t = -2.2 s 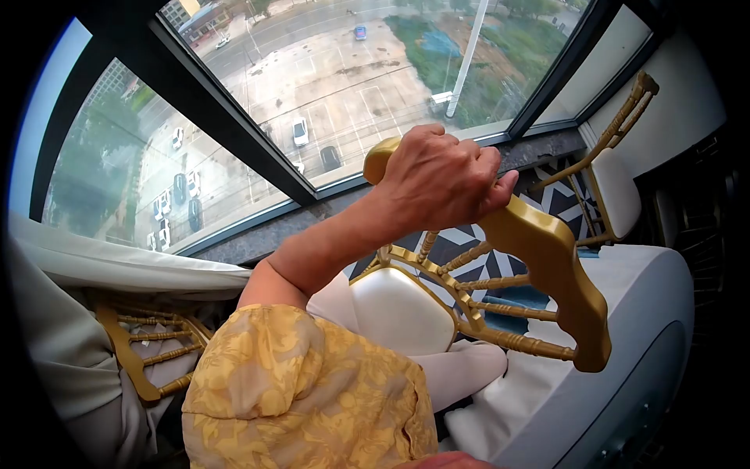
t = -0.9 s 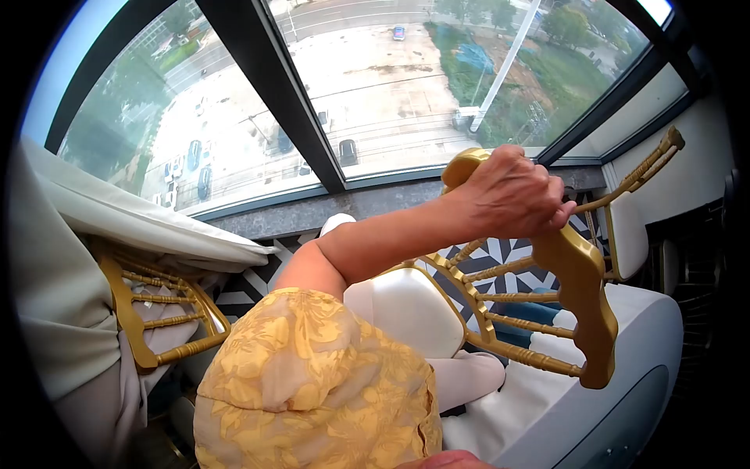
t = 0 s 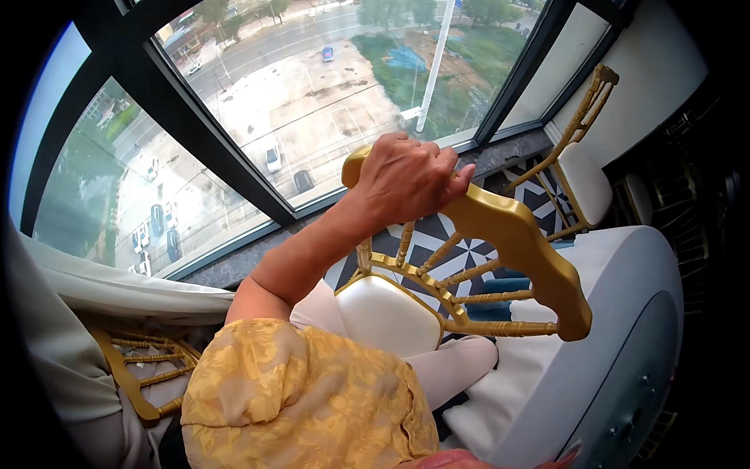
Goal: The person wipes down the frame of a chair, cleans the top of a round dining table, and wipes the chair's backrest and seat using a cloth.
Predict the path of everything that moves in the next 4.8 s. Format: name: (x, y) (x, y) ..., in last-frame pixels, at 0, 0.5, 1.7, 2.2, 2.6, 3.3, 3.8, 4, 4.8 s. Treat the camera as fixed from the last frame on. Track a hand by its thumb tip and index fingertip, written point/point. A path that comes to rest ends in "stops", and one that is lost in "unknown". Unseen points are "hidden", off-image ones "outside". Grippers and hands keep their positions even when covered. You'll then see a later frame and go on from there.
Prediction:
small grey-white cleaning cloth: (572, 451) hidden (569, 456) (635, 344) (620, 379) (582, 440) (629, 348) (612, 408) (626, 350)

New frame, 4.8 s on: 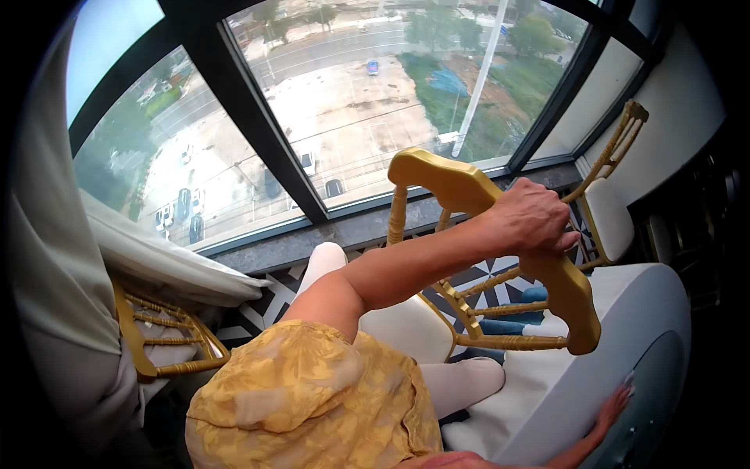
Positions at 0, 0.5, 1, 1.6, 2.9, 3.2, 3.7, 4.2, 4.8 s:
small grey-white cleaning cloth: (629, 382) hidden hidden hidden outside outside (601, 445) (594, 455) (584, 465)
left hand: (577, 239)/(539, 235) (571, 236)/(537, 227) (572, 238)/(546, 236) (572, 232)/(539, 230) (543, 207)/(556, 188) (569, 226)/(558, 197) (579, 228)/(556, 207) (581, 233)/(552, 215) (585, 240)/(551, 225)
right hand: (611, 399)/(621, 392) (595, 390)/(608, 378) (573, 373)/(589, 361) (612, 364)/(622, 360) outside outside (589, 448)/(599, 450) unknown

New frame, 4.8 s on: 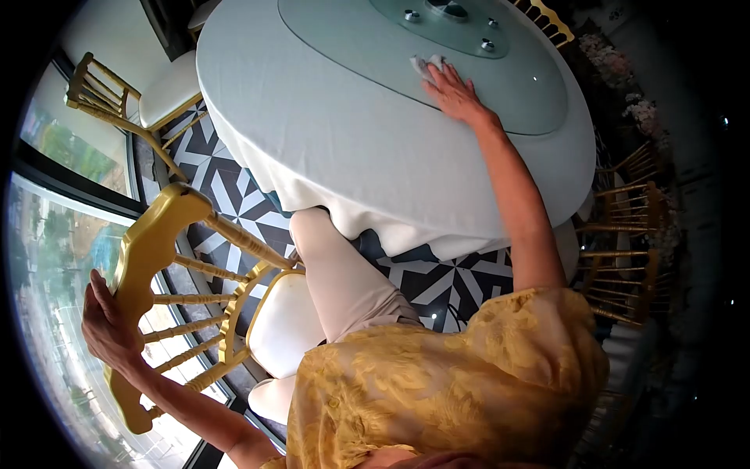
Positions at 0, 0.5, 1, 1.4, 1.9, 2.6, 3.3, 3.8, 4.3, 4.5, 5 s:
small grey-white cleaning cloth: (427, 67) (349, 136) (98, 351) (106, 264) (104, 386) (354, 183) (365, 187) (367, 184) (372, 179) (315, 181) (241, 270)
left hand: (93, 273)/(108, 289) (94, 276)/(110, 297) (78, 373)/(90, 371) (94, 378)/(115, 383) (89, 404)/(96, 379) (117, 373)/(110, 376) (118, 372)/(111, 379) (115, 371)/(110, 386) (134, 420)/(126, 429) (132, 420)/(132, 429) (134, 394)/(114, 391)
right hand: (423, 87)/(433, 66) (367, 132)/(352, 119) (112, 367)/(95, 345) (130, 280)/(109, 270) (120, 394)/(105, 385) (375, 174)/(349, 161) (381, 185)/(369, 172) (382, 183)/(373, 169) (384, 176)/(381, 162) (330, 178)/(324, 162) (241, 293)/(240, 262)

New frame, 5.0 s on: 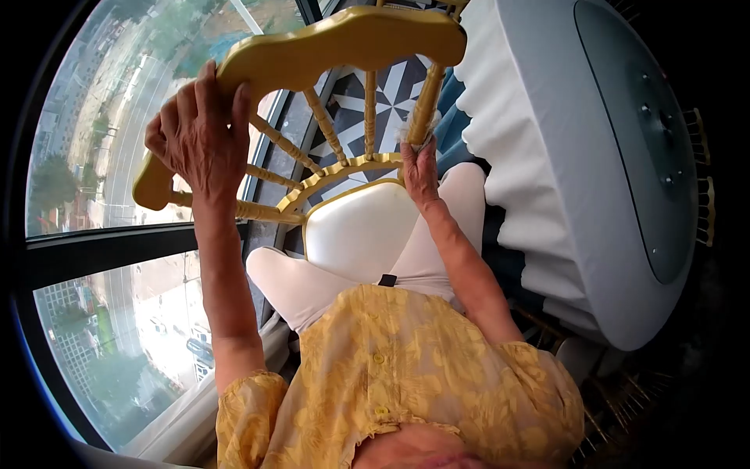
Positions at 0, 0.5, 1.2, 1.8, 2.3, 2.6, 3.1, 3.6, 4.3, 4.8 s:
small grey-white cleaning cloth: (418, 129) (420, 89) (402, 130) (299, 242) (209, 208) (281, 221) (207, 201) (263, 215) (314, 183) (312, 179)
left hand: (235, 85)/(213, 64) (234, 87)/(207, 76) (337, 195)/(351, 188) (264, 239)/(278, 233) (208, 222)/(213, 189) (279, 219)/(284, 206) (206, 226)/(222, 188) (254, 214)/(264, 201) (307, 187)/(303, 171) (318, 192)/(310, 174)
right hand: (401, 143)/(421, 123) (401, 123)/(422, 87) (401, 149)/(420, 127) (373, 193)/(370, 195) (447, 82)/(412, 82) (439, 83)/(410, 88) stops

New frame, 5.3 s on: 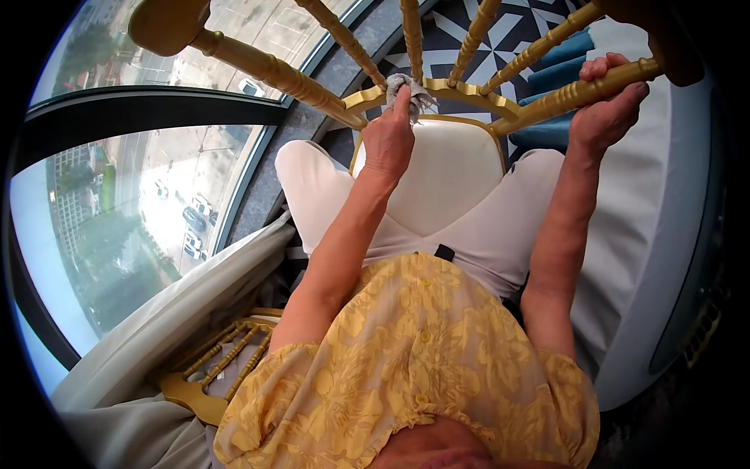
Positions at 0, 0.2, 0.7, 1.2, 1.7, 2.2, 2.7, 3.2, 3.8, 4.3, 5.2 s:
small grey-white cleaning cloth: (407, 94) (403, 80) (421, 120) (440, 83) (441, 86) (370, 91) (373, 108) (436, 121) (472, 97) (512, 102) (496, 124)
left hand: (405, 108)/(407, 86) (402, 101)/(406, 79) (412, 137)/(419, 114) (435, 105)/(437, 76) (432, 114)/(433, 103) (376, 110)/(373, 84) (374, 125)/(374, 101) (425, 138)/(436, 113) (465, 106)/(473, 85) (504, 118)/(519, 96) (487, 140)/(504, 127)

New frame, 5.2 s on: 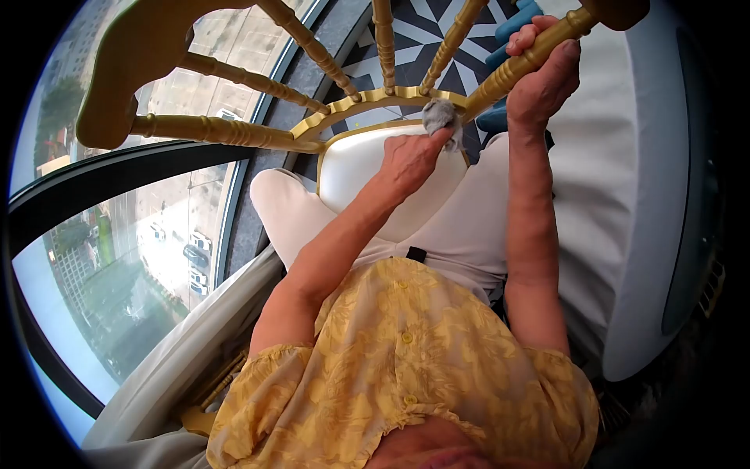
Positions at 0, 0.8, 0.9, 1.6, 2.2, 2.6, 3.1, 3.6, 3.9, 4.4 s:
small grey-white cleaning cloth: (442, 120) (387, 146) (393, 152) (347, 145) (428, 137) (423, 145) (484, 94) (476, 114) (564, 36) (496, 79)
left hand: (436, 138)/(450, 121) (380, 168)/(396, 156) (384, 176)/(403, 167) (335, 202)/(349, 198) (279, 138)/(252, 130) (221, 97)/(224, 99) (218, 100)/(217, 105) stops
right hand: (581, 47)/(533, 21) (511, 106)/(522, 99) (445, 143)/(447, 133) (349, 149)/(351, 138) (430, 153)/(435, 146) (431, 154)/(436, 150) (506, 94)/(496, 87) (493, 105)/(478, 106) (590, 58)/(573, 37) (516, 84)/(505, 61)

